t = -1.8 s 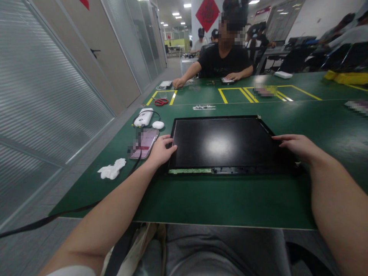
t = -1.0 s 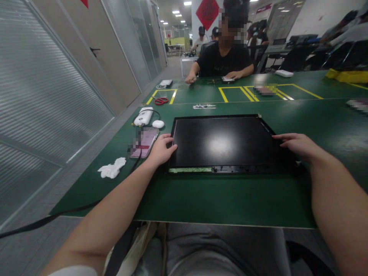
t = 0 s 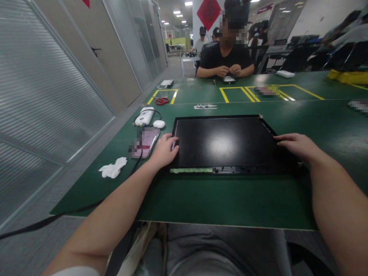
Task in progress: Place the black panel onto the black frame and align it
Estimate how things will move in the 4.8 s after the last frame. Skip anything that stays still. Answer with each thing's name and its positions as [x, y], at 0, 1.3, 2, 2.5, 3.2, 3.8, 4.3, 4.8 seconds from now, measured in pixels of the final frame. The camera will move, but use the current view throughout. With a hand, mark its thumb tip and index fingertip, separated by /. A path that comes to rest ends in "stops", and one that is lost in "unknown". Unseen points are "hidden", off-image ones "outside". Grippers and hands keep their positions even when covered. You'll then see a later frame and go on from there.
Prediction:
left hand: [177, 146]/[178, 140] [173, 142]/[175, 129] [175, 136]/[169, 128] [177, 138]/[178, 131] [184, 143]/[181, 135] [184, 143]/[181, 135] [182, 141]/[180, 133] [181, 139]/[179, 129]

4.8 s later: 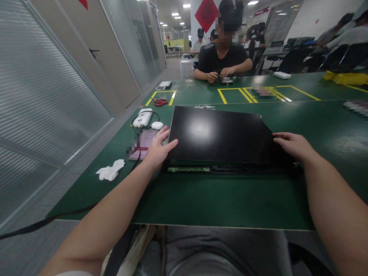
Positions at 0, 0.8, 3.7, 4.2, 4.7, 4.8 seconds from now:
black flat display panel: [224, 136] [227, 127] hidden hidden hidden [280, 110]
left hand: [179, 141]/[177, 131] [173, 136]/[172, 125] [199, 180]/[214, 173] [199, 176]/[213, 172] [197, 168]/[206, 155] [193, 158]/[199, 144]
right hand: [274, 140]/[271, 137] [283, 130]/[275, 127] unknown

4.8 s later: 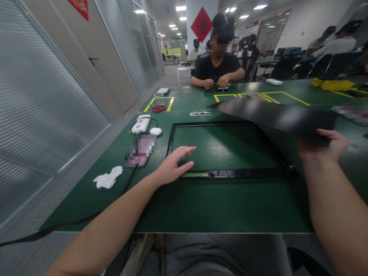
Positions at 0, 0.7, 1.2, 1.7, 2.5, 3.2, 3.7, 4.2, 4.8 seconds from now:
black flat display panel: [273, 116] [238, 115] [231, 112] [225, 130] [224, 137] stops
left hand: [192, 163]/[197, 150] [175, 145]/[169, 134] [177, 147]/[166, 139] [180, 153]/[171, 138] [179, 154]/[171, 140] [180, 155]/[172, 141] [180, 156]/[175, 142] stops
right hand: [317, 132]/[323, 128] [293, 137]/[291, 122] [274, 138]/[278, 126] [269, 143]/[268, 135] [266, 144]/[267, 131] [265, 145]/[267, 132] stops

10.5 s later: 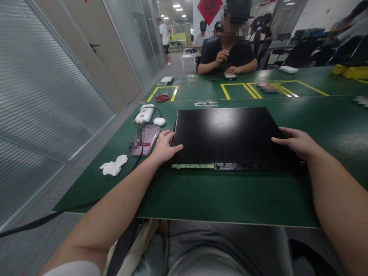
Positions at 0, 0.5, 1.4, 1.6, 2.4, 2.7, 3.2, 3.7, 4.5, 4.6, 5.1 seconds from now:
left hand: [181, 146]/[176, 134] [181, 147]/[177, 136] [182, 148]/[179, 141] [182, 147]/[179, 141] [182, 147]/[179, 139] [181, 145]/[177, 134] [176, 142]/[174, 141] [173, 142]/[174, 141] [174, 142]/[174, 138] [173, 142]/[174, 139] [176, 137]/[179, 131]
right hand: [269, 140]/[273, 130] [268, 140]/[273, 131] [268, 140]/[273, 131] [268, 140]/[273, 132] [268, 141]/[272, 133] [276, 137]/[278, 132] [279, 141]/[282, 138] [283, 141]/[281, 139] stops

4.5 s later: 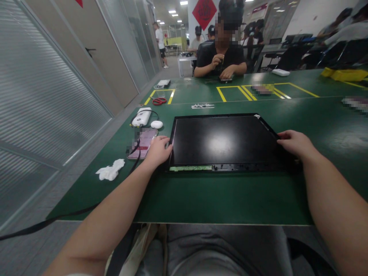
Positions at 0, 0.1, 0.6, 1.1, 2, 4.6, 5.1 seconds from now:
black flat display panel: [225, 140] [225, 139] [226, 138] [226, 137] [225, 134] hidden [315, 119]
left hand: [171, 145]/[172, 141] [171, 145]/[172, 141] [174, 140]/[176, 134] [176, 137]/[172, 132] [180, 139]/[180, 132] [180, 148]/[181, 142] [181, 149]/[182, 143]

